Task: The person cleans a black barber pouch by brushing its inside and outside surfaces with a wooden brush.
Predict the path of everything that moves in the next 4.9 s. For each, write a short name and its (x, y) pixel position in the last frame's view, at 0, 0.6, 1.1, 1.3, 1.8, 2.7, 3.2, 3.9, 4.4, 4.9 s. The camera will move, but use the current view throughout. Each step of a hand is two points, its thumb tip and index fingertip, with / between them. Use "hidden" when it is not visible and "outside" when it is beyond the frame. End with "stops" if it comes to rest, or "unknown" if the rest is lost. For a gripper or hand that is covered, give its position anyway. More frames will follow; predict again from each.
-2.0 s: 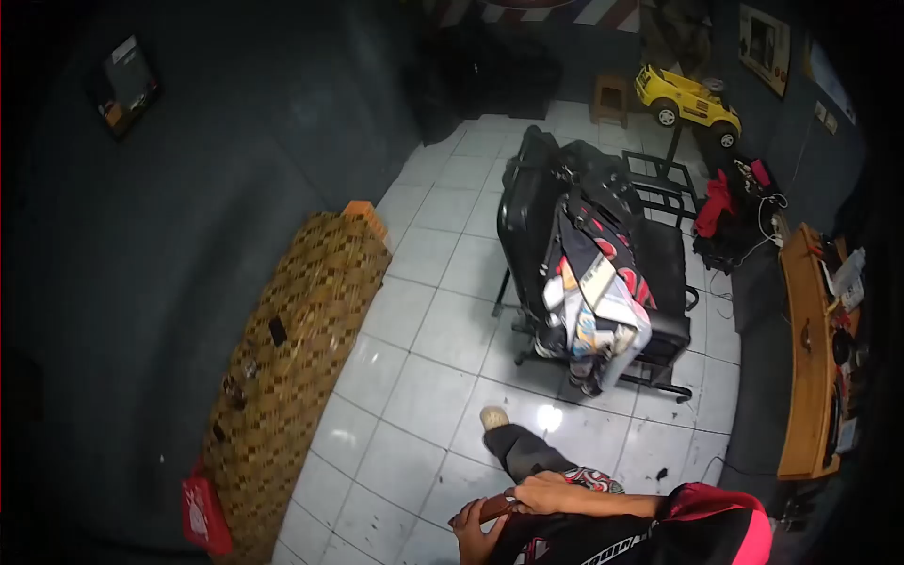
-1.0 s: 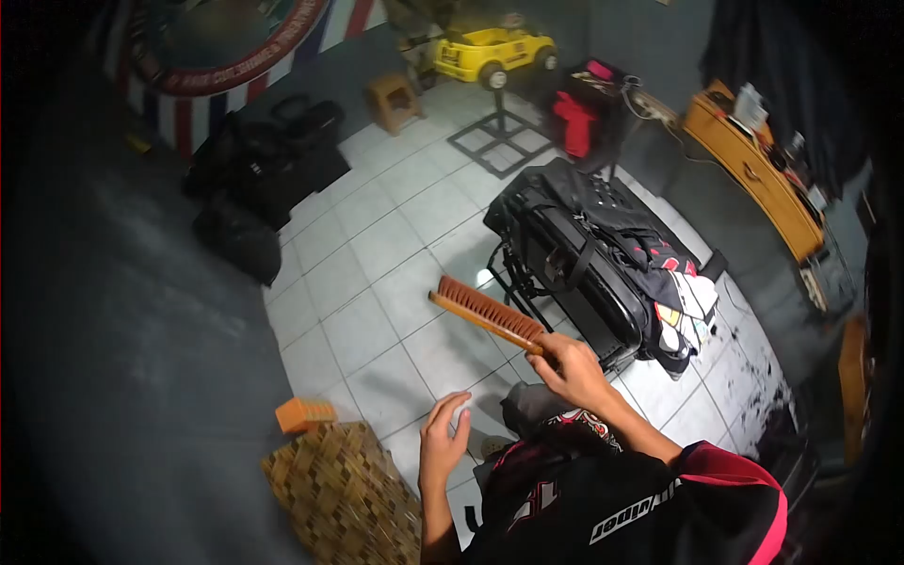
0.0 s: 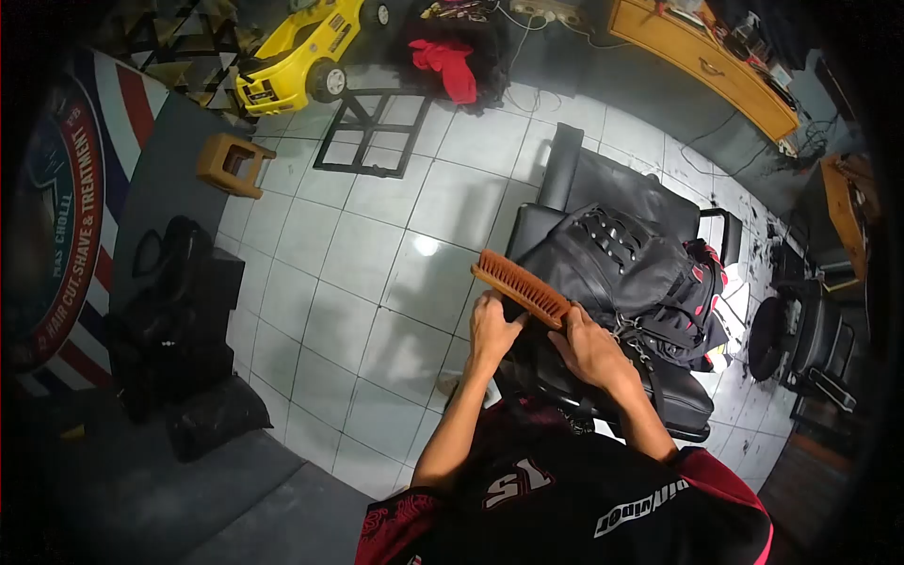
wooden hand brush: (525, 291) (314, 227) (296, 219) (301, 186) (405, 112) (357, 86) (308, 120) (333, 125) (379, 119) (466, 174)
black leather barber pouch: (600, 268) (349, 251) (295, 251) (301, 248) (362, 151) (321, 108) (269, 86) (308, 104) (321, 110) (294, 94)
left hand: (523, 309)/(498, 283) (272, 273)/(259, 253) (252, 256)/(271, 253) (265, 238)/(282, 237) (313, 135)/(328, 136) (297, 97)/(309, 99) (250, 91)/(257, 92) (282, 104)/(290, 109) (292, 114)/(296, 115) (254, 116)/(253, 107)
right hand: (555, 337)/(573, 317) (320, 292)/(334, 272) (295, 269)/(306, 263) (298, 239)/(311, 226) (429, 134)/(430, 128) (376, 88)/(386, 94) (337, 112)/(329, 115) (369, 114)/(377, 125) (415, 117)/(426, 128) (479, 164)/(490, 164)

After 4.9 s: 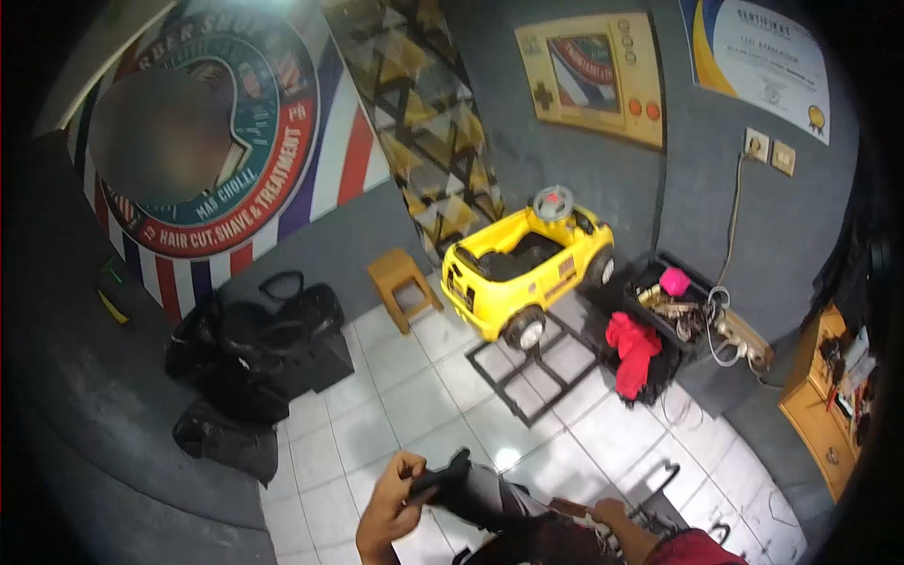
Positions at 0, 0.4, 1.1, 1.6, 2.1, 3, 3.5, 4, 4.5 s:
wooden hand brush: (572, 510) (531, 445) (553, 491) (530, 496) (502, 496) (469, 473) (549, 497) (538, 470) (560, 435)
black leather barber pouch: (477, 494) (500, 485) (479, 505) (458, 505) (450, 510) (460, 495) (452, 512) (443, 479) (456, 472)
left hand: (430, 485)/(434, 479) (450, 511)/(471, 493) (417, 522)/(422, 509) (401, 536)/(393, 527) (407, 554)/(407, 542) (426, 509)/(428, 509) (416, 507)/(430, 518) (400, 479)/(445, 466) (419, 501)/(428, 457)
right hand: (588, 511)/(597, 511) (562, 474)/(565, 483) (577, 502)/(587, 512) (553, 502)/(566, 503) (546, 504)/(549, 512) (506, 511)/(508, 513) (567, 508)/(571, 514) (560, 497)/(563, 501) (548, 500)/(551, 494)

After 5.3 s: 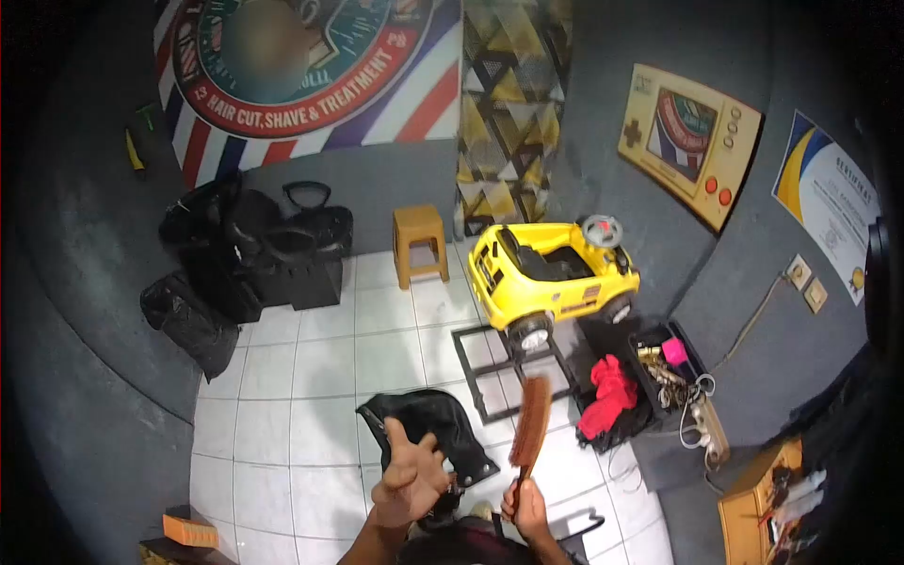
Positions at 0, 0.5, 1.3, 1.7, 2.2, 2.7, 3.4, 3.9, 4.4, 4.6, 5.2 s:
wooden hand brush: (530, 429) (486, 492) (483, 506) (481, 401) (468, 494) (460, 445) (462, 395) (488, 481) (452, 460) (472, 505) (462, 461)
black leather barber pouch: (431, 431) (425, 402) (399, 395) (393, 398) (356, 369) (393, 390) (427, 401) (442, 410) (452, 429) (454, 435) (473, 446)
left hand: (408, 474)/(402, 418) (381, 452)/(395, 387) (309, 434)/(344, 362) (324, 451)/(341, 366) (255, 455)/(271, 345) (280, 430)/(330, 354) (360, 426)/(380, 364) (403, 410)/(367, 341) (440, 417)/(401, 367) (430, 417)/(404, 368) (459, 442)/(441, 387)
right hand: (528, 481)/(512, 495) (496, 509)/(499, 511) (487, 514)/(484, 525) (475, 470)/(464, 470) (478, 504)/(478, 512) (475, 457)/(474, 462) (489, 455)/(485, 462) (494, 500)/(496, 504) (468, 490)/(468, 492) (481, 514)/(484, 513) (478, 485)/(481, 497)

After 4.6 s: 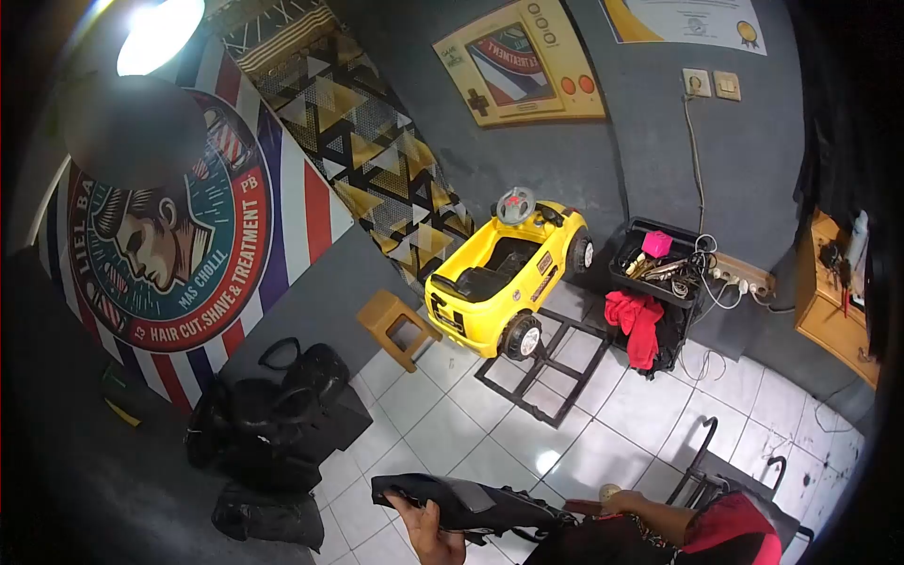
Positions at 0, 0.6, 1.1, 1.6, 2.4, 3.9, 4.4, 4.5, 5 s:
wooden hand brush: (582, 507) (537, 487) (502, 459) (578, 508) (585, 504) (594, 506) (507, 519) (521, 509) (532, 482)
black leather barber pouch: (466, 504) (484, 505) (471, 497) (486, 515) (482, 515) (522, 521) (528, 505) (507, 513) (494, 528)
left hand: (430, 506)/(393, 477) (465, 512)/(430, 474) (473, 500)/(465, 482) (461, 522)/(430, 479) (430, 549)/(417, 500) (465, 543)/(464, 542) (475, 542)/(466, 538) (455, 539)/(446, 540) (427, 561)/(427, 558)
right hand: (595, 510)/(598, 505) (563, 498)/(576, 503) (544, 487)/(546, 498) (592, 506)/(605, 506) (601, 507)/(606, 499) (611, 506)/(619, 507) (565, 528)/(572, 523) (566, 522)/(574, 519) (574, 500)/(580, 507)

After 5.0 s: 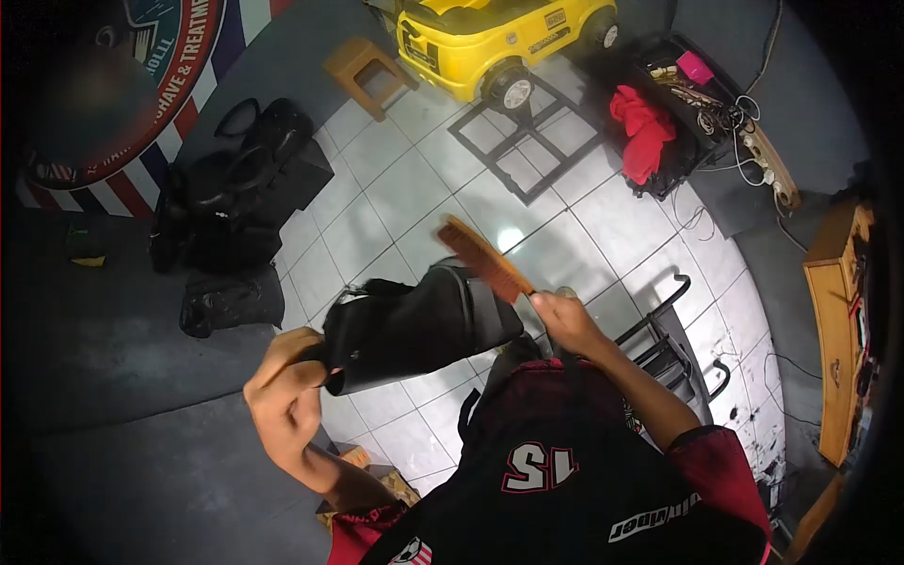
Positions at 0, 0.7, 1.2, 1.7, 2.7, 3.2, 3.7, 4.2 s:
wooden hand brush: (487, 263) (543, 310) (531, 311) (513, 253) (529, 207) (449, 113) (515, 245) (548, 194)
black leather barber pouch: (418, 329) (411, 316) (426, 291) (496, 210) (372, 86) (373, 132) (377, 145) (451, 99)
left hand: (321, 374)/(317, 370) (305, 366)/(300, 379) (316, 364)/(289, 385) (370, 216)/(354, 222) (324, 57)/(335, 54) (359, 86)/(380, 76) (346, 108)/(363, 60) (391, 70)/(396, 18)
right hand: (534, 303)/(539, 315) (573, 322)/(590, 331) (557, 312)/(574, 318) (574, 271)/(580, 292) (541, 242)/(545, 245) (453, 183)/(443, 207) (522, 270)/(531, 281) (549, 244)/(552, 253)

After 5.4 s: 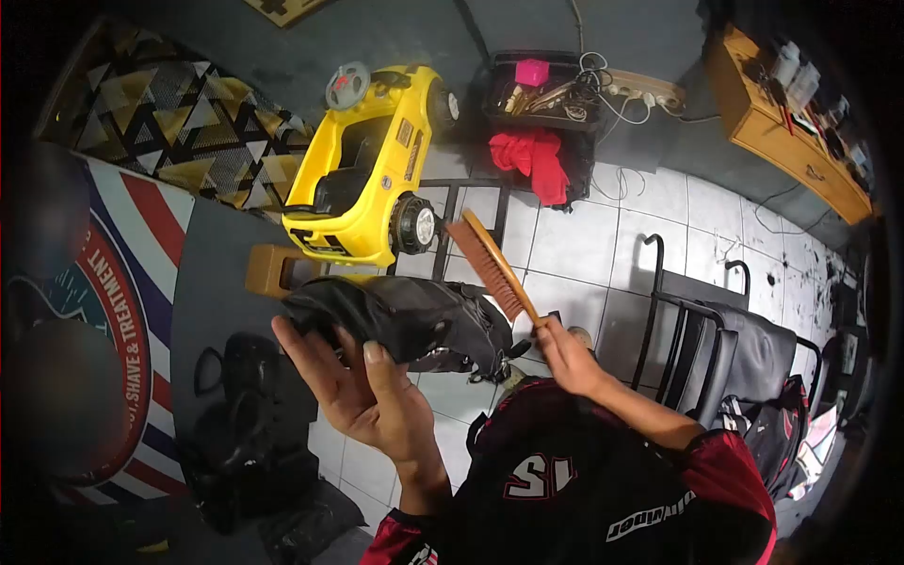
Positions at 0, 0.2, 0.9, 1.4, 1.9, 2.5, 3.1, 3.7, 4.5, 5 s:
wooden hand brush: (496, 268) (462, 310) (473, 289) (463, 318) (487, 256) (514, 334) (466, 208) (526, 345) (522, 299) (511, 308)
black leather barber pouch: (403, 322) (361, 324) (440, 366) (479, 384) (506, 337) (481, 292) (486, 337) (542, 374) (522, 292) (530, 362)
left hand: (371, 347)/(285, 320) (354, 349)/(268, 330) (484, 384)/(434, 357) (446, 392)/(434, 380) (453, 322)/(454, 313) (495, 386)/(501, 376) (432, 338)/(418, 323) (511, 398)/(511, 395) (501, 377)/(512, 356) (492, 379)/(506, 361)
right hand: (542, 338)/(542, 336) (520, 359)/(520, 348) (476, 390)/(484, 344) (519, 377)/(517, 359) (552, 296)/(549, 278) (560, 349)/(556, 337) (543, 276)/(530, 269) (583, 363)/(576, 358) (576, 337)/(566, 329) (568, 338)/(554, 331)

